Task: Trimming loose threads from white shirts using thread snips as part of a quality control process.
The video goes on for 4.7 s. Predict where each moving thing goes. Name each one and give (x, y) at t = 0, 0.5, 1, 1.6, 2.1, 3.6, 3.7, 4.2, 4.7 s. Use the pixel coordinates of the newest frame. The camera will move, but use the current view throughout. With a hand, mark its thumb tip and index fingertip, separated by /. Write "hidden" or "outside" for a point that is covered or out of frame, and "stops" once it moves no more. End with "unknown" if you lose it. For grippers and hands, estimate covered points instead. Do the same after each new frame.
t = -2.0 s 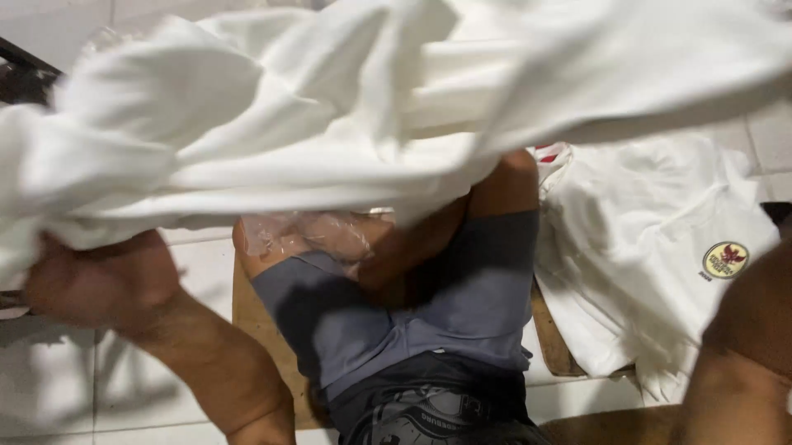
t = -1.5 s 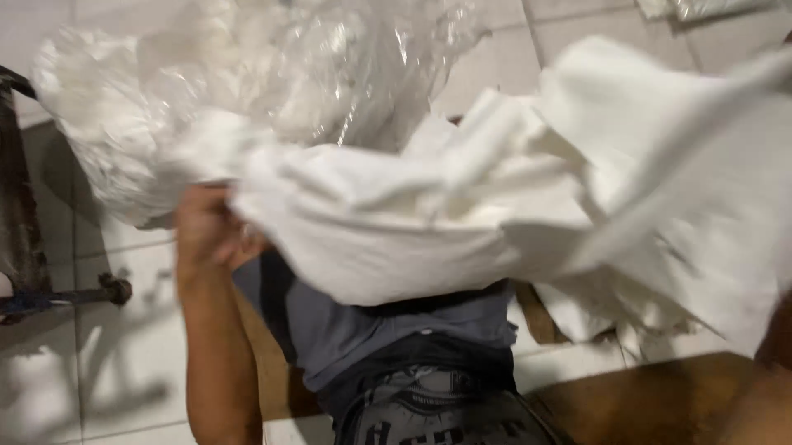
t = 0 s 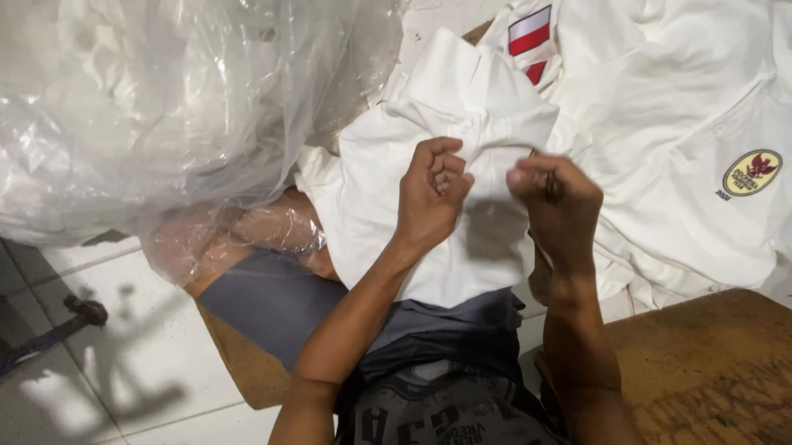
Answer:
white polo shirt: (427, 173) (453, 170) (458, 173) (458, 177) (453, 174) (435, 179) stops
black thread snips: (553, 188) (529, 219) (532, 220) (531, 238) (520, 236) (497, 220) (496, 218) (505, 218) (559, 218)
left hand: (466, 178)/(456, 147) (479, 194)/(464, 156) (485, 197)/(462, 154) (500, 210)/(512, 208) (494, 210)/(507, 210) (476, 214)/(473, 211) (476, 216)/(474, 212) (427, 220)/(426, 209) (507, 163)/(491, 124)
right hand: (505, 173)/(516, 161) (497, 195)/(503, 193) (507, 200)/(509, 209) (502, 218)/(502, 229) (494, 221)/(495, 231) (494, 232)/(505, 214) (493, 231)/(502, 211) (497, 222)/(507, 208) (522, 199)/(542, 186)

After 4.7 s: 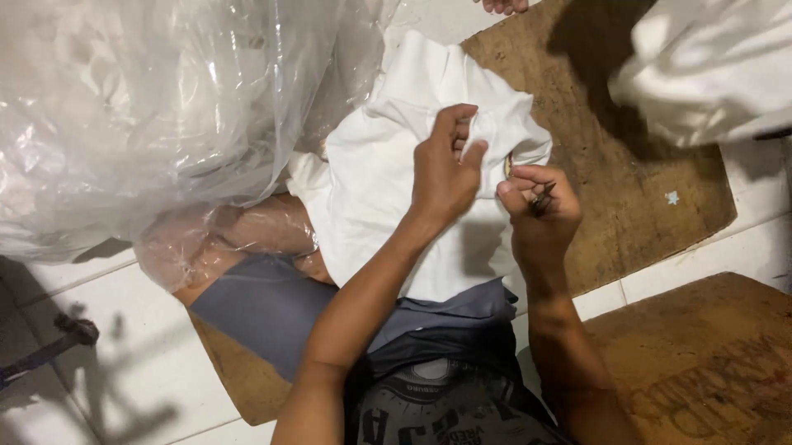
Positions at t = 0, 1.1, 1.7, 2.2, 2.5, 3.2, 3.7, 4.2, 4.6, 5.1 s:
white polo shirt: (423, 171) (424, 163) (428, 164) (430, 166) (433, 158) (431, 153) (425, 160) (428, 163) (443, 171) (445, 167)
black thread snips: (538, 198) (542, 171) (546, 162) (524, 160) (505, 146) (487, 127) (474, 134) (537, 188) (539, 213) (541, 219)
left hand: (485, 147)/(468, 112) (474, 156)/(482, 141) (482, 131)/(473, 117) (464, 121)/(470, 124) (462, 127)/(468, 132) (465, 127)/(471, 133) (355, 126)/(332, 108) (460, 194)/(452, 203) (451, 215)/(452, 224) (439, 218)/(450, 216)
right hand: (503, 182)/(520, 169) (504, 173)/(506, 175) (510, 149)/(514, 140) (496, 159)/(519, 140) (492, 145)/(505, 122) (491, 131)/(490, 116) (440, 141)/(476, 129) (525, 170)/(524, 193) (529, 199)/(515, 205) (544, 195)/(523, 210)

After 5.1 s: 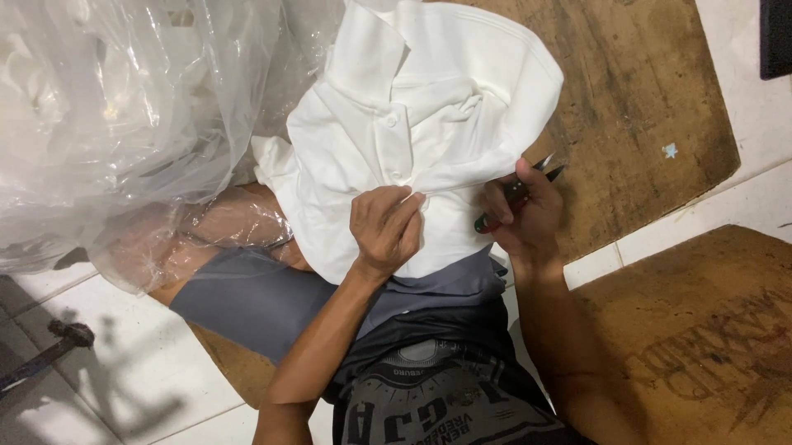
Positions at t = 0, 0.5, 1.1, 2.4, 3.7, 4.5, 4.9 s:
white polo shirt: (415, 142) (414, 142) (406, 135) (393, 130) (390, 130) (408, 139) (405, 144)
black thread snips: (522, 192) (567, 180) (488, 139) (438, 132) (400, 130) (474, 159) (441, 186)
left hand: (412, 199)/(423, 196) (383, 148)/(379, 138) (371, 113)/(374, 110) (388, 124)/(385, 107) (383, 136)/(388, 134) (379, 119)/(399, 88) (318, 178)/(326, 197)
right hand: (524, 164)/(502, 183) (537, 156)/(541, 154) (451, 134)/(485, 96) (400, 128)/(414, 101) (406, 126)/(411, 125) (437, 161)/(449, 144) (403, 189)/(408, 163)

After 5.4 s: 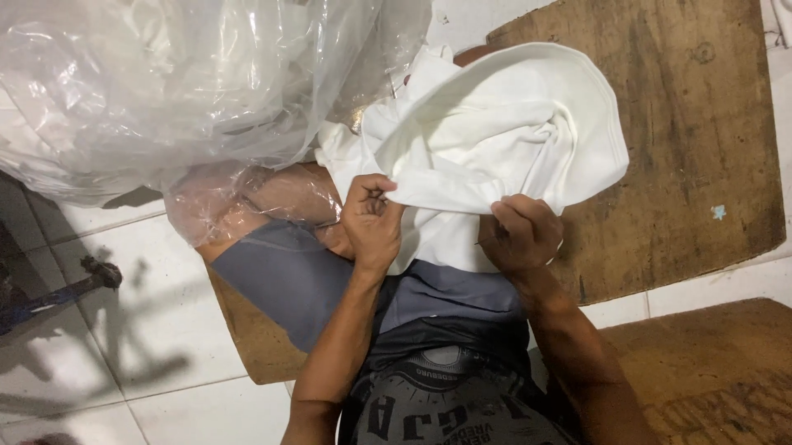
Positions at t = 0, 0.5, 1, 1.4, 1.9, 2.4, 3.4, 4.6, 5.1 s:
white polo shirt: (476, 155) (477, 154) (468, 150) (465, 152) (464, 151) (464, 153) (460, 155) (475, 156) (484, 154)
black thread snips: (501, 229) (488, 190) (469, 203) (461, 209) (463, 213) (459, 205) (465, 202) (557, 212) (533, 246)
left hand: (402, 187)/(390, 187) (412, 200)/(403, 181) (410, 202)/(403, 189) (388, 211)/(396, 217) (400, 204)/(402, 197) (389, 218)/(399, 221) (247, 215)/(238, 215) (327, 219)/(348, 216) (433, 175)/(453, 148)
right hand: (494, 198)/(493, 203) (448, 190)/(450, 165) (429, 192)/(433, 179) (425, 193)/(431, 183) (428, 196)/(433, 187) (427, 210)/(454, 182) (446, 203)/(457, 182) (514, 203)/(536, 171) (517, 217)/(515, 219)

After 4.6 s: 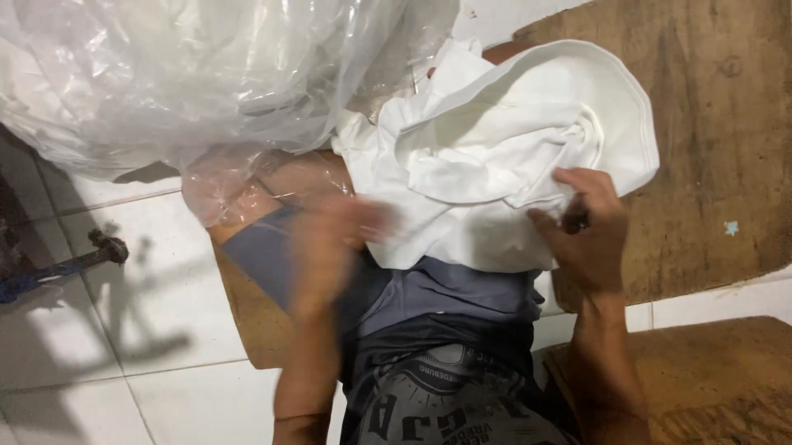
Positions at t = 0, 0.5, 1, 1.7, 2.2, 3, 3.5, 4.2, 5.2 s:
black thread snips: (574, 216) (548, 248) (592, 203) (558, 215) (546, 220) (583, 205) (560, 199) (532, 204) (516, 212)
left hand: (344, 207)/(364, 205) (453, 170)/(474, 145) (452, 181)/(464, 149) (457, 174)/(470, 147) (455, 173)/(471, 149) (503, 212)/(495, 197) (509, 179)/(512, 183) (501, 197)/(503, 201) (494, 202)/(496, 204)
right hand: (531, 204)/(557, 173) (534, 218)/(532, 221) (561, 167)/(554, 174) (540, 184)/(539, 186) (530, 193)/(529, 195) (543, 187)/(553, 164) (525, 187)/(541, 162) (532, 204)/(532, 186) (525, 215)/(524, 203)

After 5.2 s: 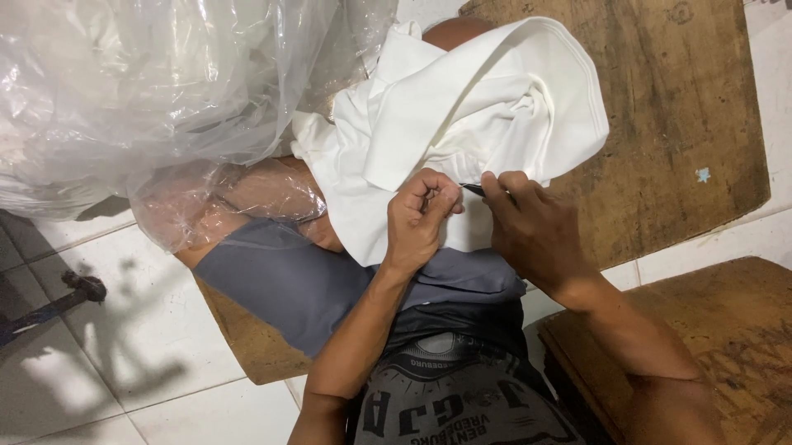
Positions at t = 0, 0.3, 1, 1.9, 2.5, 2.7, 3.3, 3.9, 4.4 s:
black thread snips: (480, 192) (569, 192) (525, 181) (522, 211) (535, 206) (529, 206) (506, 202) (518, 194) (486, 183)
left hand: (455, 185)/(458, 187) (165, 228)/(134, 208) (477, 178)/(477, 178) (457, 199)/(458, 205) (481, 168)/(480, 169) (469, 174)/(469, 180) (459, 188)/(461, 190) (474, 167)/(477, 169) (468, 185)/(471, 190)
right hand: (490, 193)/(485, 181) (523, 191)/(540, 164) (483, 185)/(492, 158) (509, 206)/(526, 192) (516, 203)/(537, 185) (514, 203)/(532, 185) (497, 199)/(507, 185) (509, 193)/(521, 181) (495, 191)/(492, 182)

